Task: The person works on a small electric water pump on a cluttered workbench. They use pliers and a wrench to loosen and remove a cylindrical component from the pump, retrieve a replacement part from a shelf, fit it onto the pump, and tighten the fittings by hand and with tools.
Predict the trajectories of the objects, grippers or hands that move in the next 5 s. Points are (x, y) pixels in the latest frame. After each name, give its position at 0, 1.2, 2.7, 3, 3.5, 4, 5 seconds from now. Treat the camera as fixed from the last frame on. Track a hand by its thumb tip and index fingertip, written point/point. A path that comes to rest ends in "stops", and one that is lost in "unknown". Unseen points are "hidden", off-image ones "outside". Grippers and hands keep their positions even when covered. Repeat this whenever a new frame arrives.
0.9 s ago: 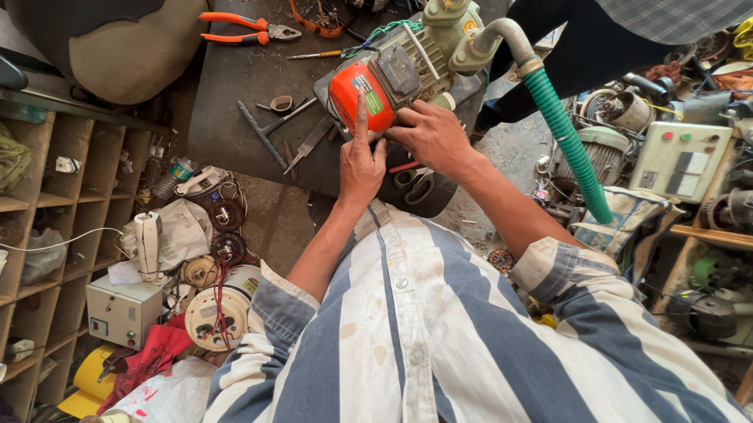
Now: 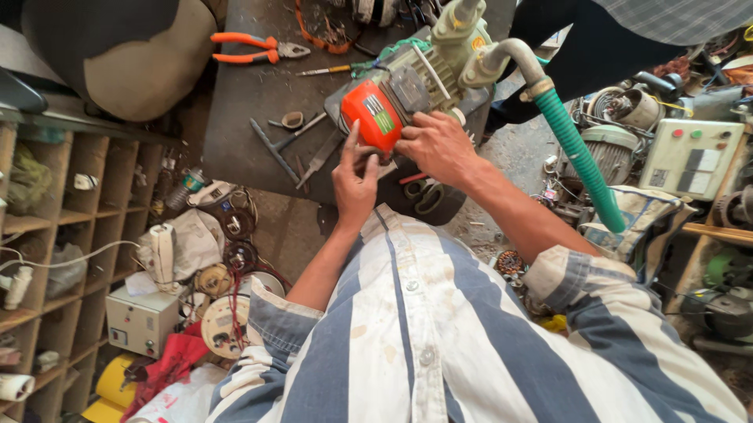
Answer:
black electrical tape roll: hidden (304, 95) (328, 107) (338, 104) (356, 97) (325, 110) (328, 116)
left hand: (375, 156)/(355, 118) (304, 111)/(300, 67) (322, 119)/(338, 69) (316, 128)/(336, 74) (306, 119)/(299, 35) (320, 128)/(328, 52) (320, 133)/(329, 61)
right hand: (409, 153)/(404, 150) (323, 112)/(321, 92) (330, 110)/(338, 89) (333, 125)/(347, 91) (363, 113)/(369, 85) (338, 117)/(336, 92) (341, 123)/(342, 109)

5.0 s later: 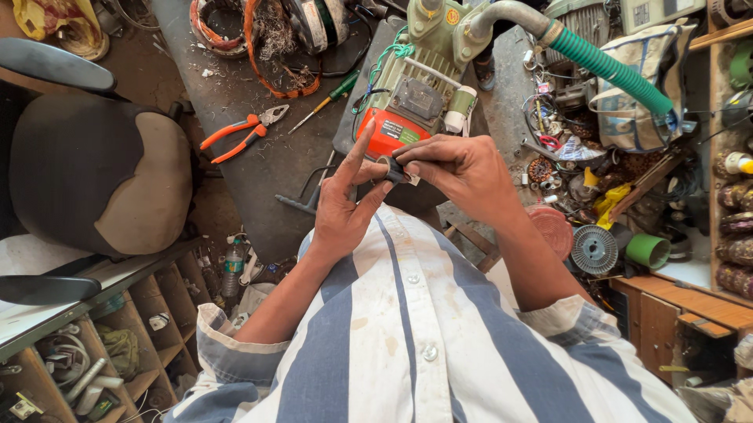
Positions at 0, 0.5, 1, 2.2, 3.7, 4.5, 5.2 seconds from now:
black electrical tape roll: (393, 169) (393, 171) (393, 173) (398, 187) (449, 221) (493, 265) (497, 291)
left hand: (390, 186)/(368, 122) (392, 188)/(366, 124) (393, 189)/(370, 123) (399, 200)/(381, 127) (461, 225)/(438, 159) (488, 277)/(478, 211) (518, 302)/(525, 234)
right hand: (410, 168)/(402, 156) (411, 166)/(401, 157) (411, 179)/(412, 167) (421, 180)/(414, 172) (469, 209)/(474, 197) (514, 261)/(483, 245) (510, 293)/(499, 283)

